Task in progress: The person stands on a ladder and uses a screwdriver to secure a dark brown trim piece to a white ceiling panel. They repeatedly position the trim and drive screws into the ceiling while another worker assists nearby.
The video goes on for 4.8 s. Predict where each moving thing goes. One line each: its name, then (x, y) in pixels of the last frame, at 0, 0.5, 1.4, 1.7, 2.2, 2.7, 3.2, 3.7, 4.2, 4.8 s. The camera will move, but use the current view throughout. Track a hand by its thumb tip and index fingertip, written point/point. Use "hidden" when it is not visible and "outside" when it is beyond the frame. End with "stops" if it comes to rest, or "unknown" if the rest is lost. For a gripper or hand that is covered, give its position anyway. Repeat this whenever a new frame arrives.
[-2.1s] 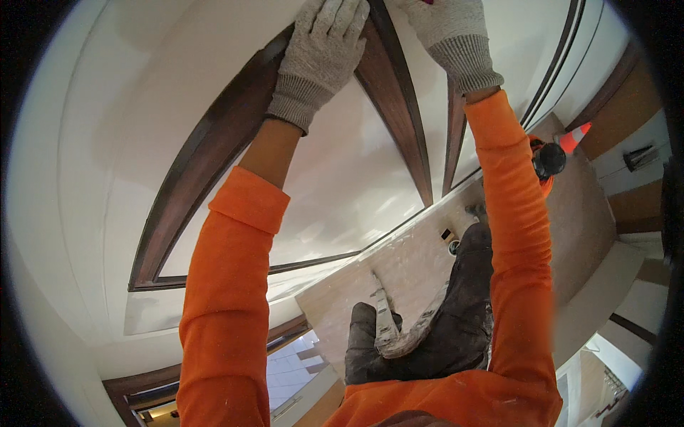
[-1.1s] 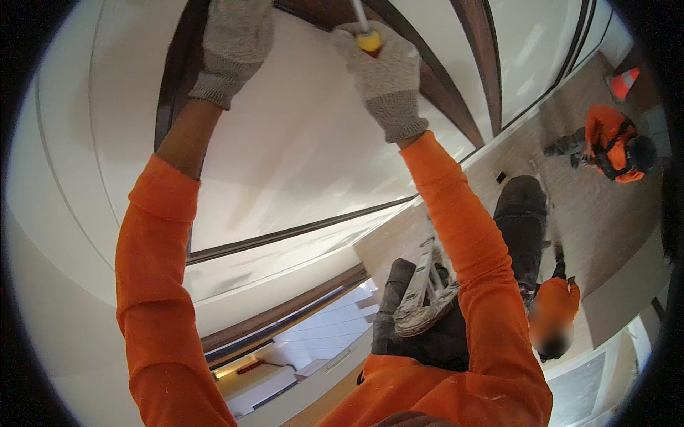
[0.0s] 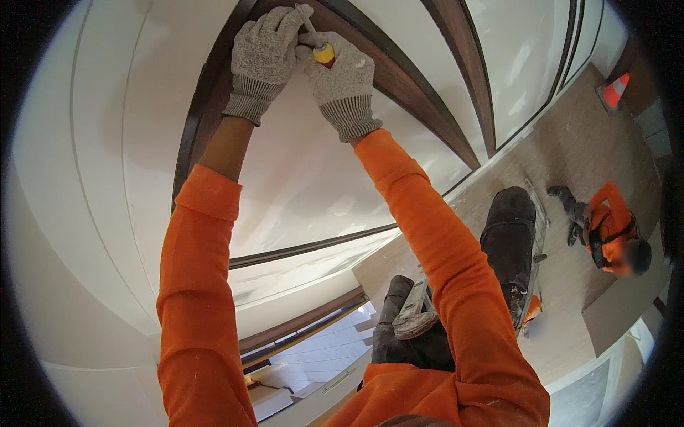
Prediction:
screwdriver with red and yellow handle: (323, 52) (320, 57) (324, 49) (322, 48) (319, 46) (354, 92) (343, 82) (346, 81) (376, 88) (346, 84)
left hand: (293, 40)/(306, 9) (294, 56)/(301, 27) (293, 61)/(296, 37) (289, 55)/(294, 30) (285, 56)/(294, 32) (289, 53)/(302, 29) (292, 51)/(302, 31) stops
right hand: (297, 56)/(305, 46) (299, 61)/(306, 53) (295, 57)/(313, 53) (296, 56)/(313, 52) (300, 56)/(313, 47) (352, 105)/(349, 71) (344, 90)/(345, 64) (345, 85)/(346, 58) (378, 101)/(372, 63) (352, 89)/(350, 61)

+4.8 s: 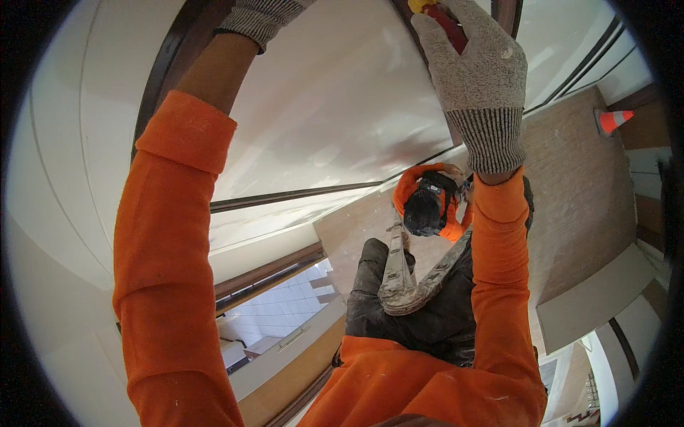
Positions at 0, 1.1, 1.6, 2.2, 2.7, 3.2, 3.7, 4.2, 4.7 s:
screwdriver with red and yellow handle: (422, 5) outside outside (435, 3) (430, 14) outside outside (439, 3) outside
right hand: (431, 14)/outside (434, 10)/outside (434, 7)/outside (438, 4)/outside (432, 20)/outside (427, 24)/(442, 13) (420, 16)/(441, 1) outside outside

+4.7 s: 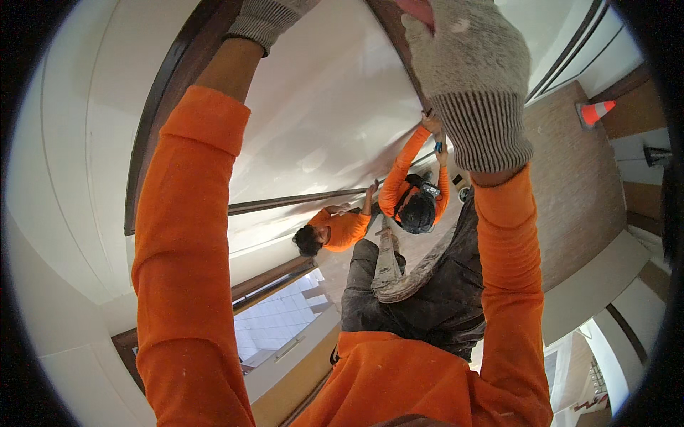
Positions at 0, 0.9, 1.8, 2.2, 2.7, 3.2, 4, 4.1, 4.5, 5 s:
screwdriver with red and yellow handle: (414, 7) hidden hidden (451, 18) outside outside outside outside (415, 1) (399, 1)
right hand: (408, 1)/outside (424, 4)/outside (420, 6)/(439, 8) (425, 5)/outside outside outside outside outside outside outside

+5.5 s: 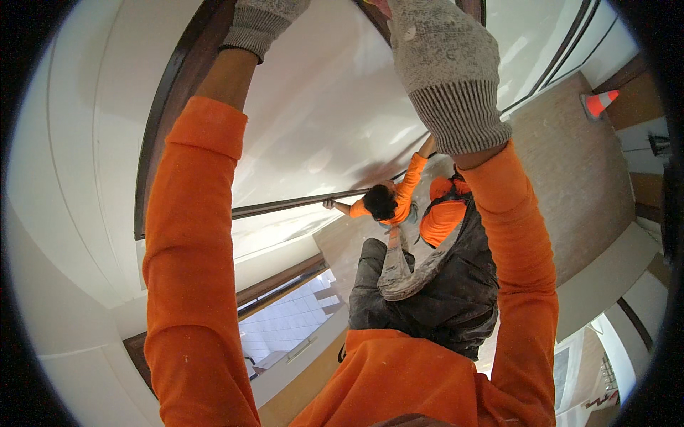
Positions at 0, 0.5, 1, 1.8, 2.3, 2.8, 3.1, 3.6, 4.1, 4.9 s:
screwdriver with red and yellow handle: (377, 4) outside outside outside outside outside outside (386, 10) hidden hidden
right hand: (398, 1)/(410, 4) (391, 14)/(408, 4) outside (384, 17)/outside (384, 15)/outside outside (380, 20)/outside outside outside outside

